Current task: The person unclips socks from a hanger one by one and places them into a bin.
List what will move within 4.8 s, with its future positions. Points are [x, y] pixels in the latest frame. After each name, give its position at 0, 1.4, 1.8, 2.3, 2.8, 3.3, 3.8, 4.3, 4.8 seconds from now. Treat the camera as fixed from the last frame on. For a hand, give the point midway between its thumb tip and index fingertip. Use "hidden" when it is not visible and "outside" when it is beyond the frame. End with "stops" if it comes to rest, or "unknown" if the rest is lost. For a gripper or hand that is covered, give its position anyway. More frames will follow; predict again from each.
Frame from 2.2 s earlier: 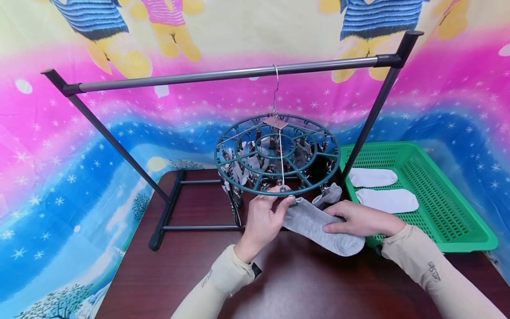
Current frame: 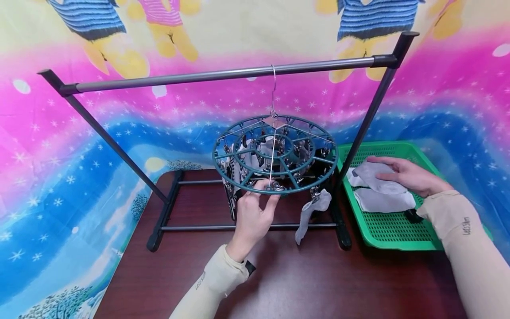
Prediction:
gray sock: [377, 178] [366, 190] [363, 192] [365, 192] [370, 188] stops
gray sock: [311, 211] [311, 211] [311, 211] [311, 211] [311, 211] [311, 211] [311, 211] [294, 228] [303, 231]
left hand: [280, 187] [278, 185] [278, 186] [277, 186] [277, 188] [272, 193] [264, 198] [260, 200] [268, 214]
right hand: [375, 166] [368, 190] [370, 196] [371, 194] [373, 178] [339, 204] [310, 214] [297, 230] [300, 226]

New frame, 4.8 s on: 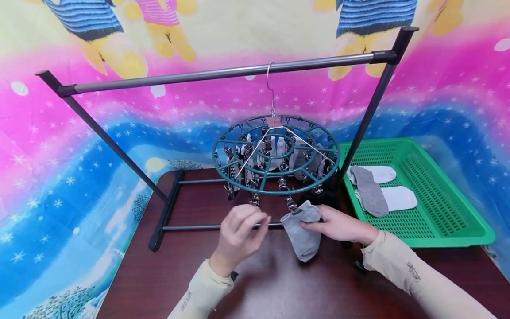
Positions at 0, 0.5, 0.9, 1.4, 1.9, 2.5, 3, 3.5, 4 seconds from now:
gray sock: [302, 231] [308, 235] [318, 239] [320, 236] [326, 231] [326, 233] [330, 235] [349, 229] [387, 186]
left hand: [268, 213] [289, 201] [299, 206] [300, 202] [293, 203] [292, 206] [287, 203] [281, 200] [280, 198]
right hand: [300, 225] [300, 224] [300, 226] [305, 230] [317, 228] [321, 228] [320, 231] [339, 225] [381, 175]

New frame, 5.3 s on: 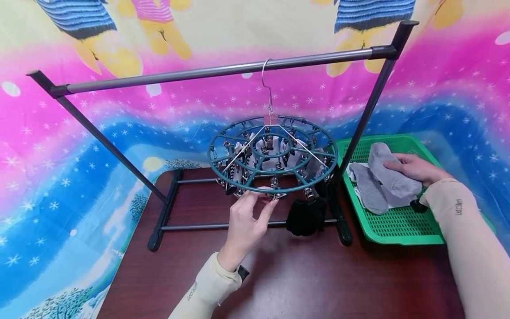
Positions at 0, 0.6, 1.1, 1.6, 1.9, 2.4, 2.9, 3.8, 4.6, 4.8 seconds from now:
gray sock: [391, 174] [396, 182] [398, 183] [398, 186] [400, 186] [405, 187] [399, 184] stops
black sock: [304, 218] [304, 218] [304, 218] [304, 218] [304, 218] [304, 218] [304, 218] [304, 218] [304, 218] [277, 223]
left hand: [278, 196] [279, 196] [280, 196] [280, 197] [280, 197] [278, 199] [277, 198] [261, 195] [252, 192] [249, 189]
right hand: [388, 159] [399, 170] [403, 173] [405, 174] [403, 175] [403, 175] [406, 168] [344, 196] [286, 217] [277, 225]

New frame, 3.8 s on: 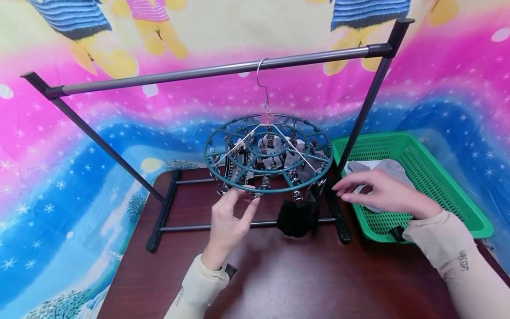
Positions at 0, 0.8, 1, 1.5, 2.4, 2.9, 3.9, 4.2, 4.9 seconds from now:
black sock: [294, 219] [294, 219] [274, 223] [274, 230] [284, 232] [283, 232] [286, 234] [292, 237] [299, 243]
left hand: [259, 194] [250, 192] [247, 189] [262, 208] [285, 205] [283, 206] [276, 205] stops
right hand: [342, 194] [285, 216] [276, 224] [275, 230] [280, 234] [286, 232] [296, 242] [294, 244] [302, 251]

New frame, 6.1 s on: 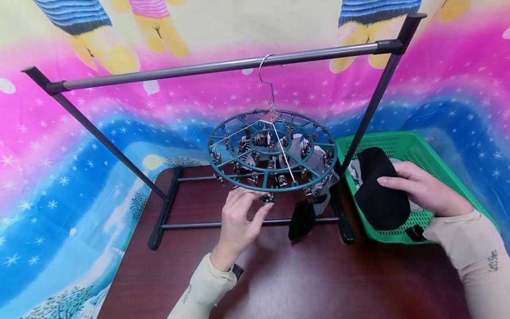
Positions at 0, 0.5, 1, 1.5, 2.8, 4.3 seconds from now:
black sock: [379, 191] [391, 171] [387, 168] [376, 168] stops
right hand: [381, 185] [392, 160] [384, 150] [369, 158] [386, 157] [385, 167]

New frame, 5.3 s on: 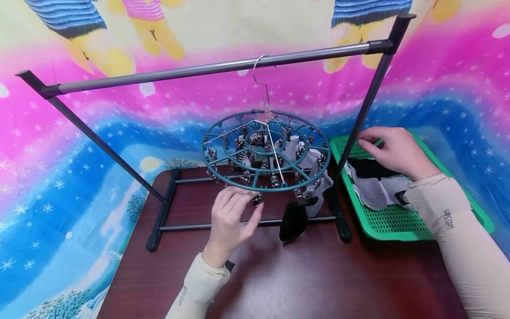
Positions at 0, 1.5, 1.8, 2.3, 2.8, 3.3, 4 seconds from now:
black sock: [293, 222] [293, 222] [293, 222] [293, 222] [297, 216] [331, 209] [329, 203]
left hand: [262, 198] [227, 174] [228, 176] [236, 181] [238, 182] [238, 182] [311, 230]
right hand: [361, 142] [324, 196] [319, 203] [309, 207] [305, 215] [330, 198] [331, 200]

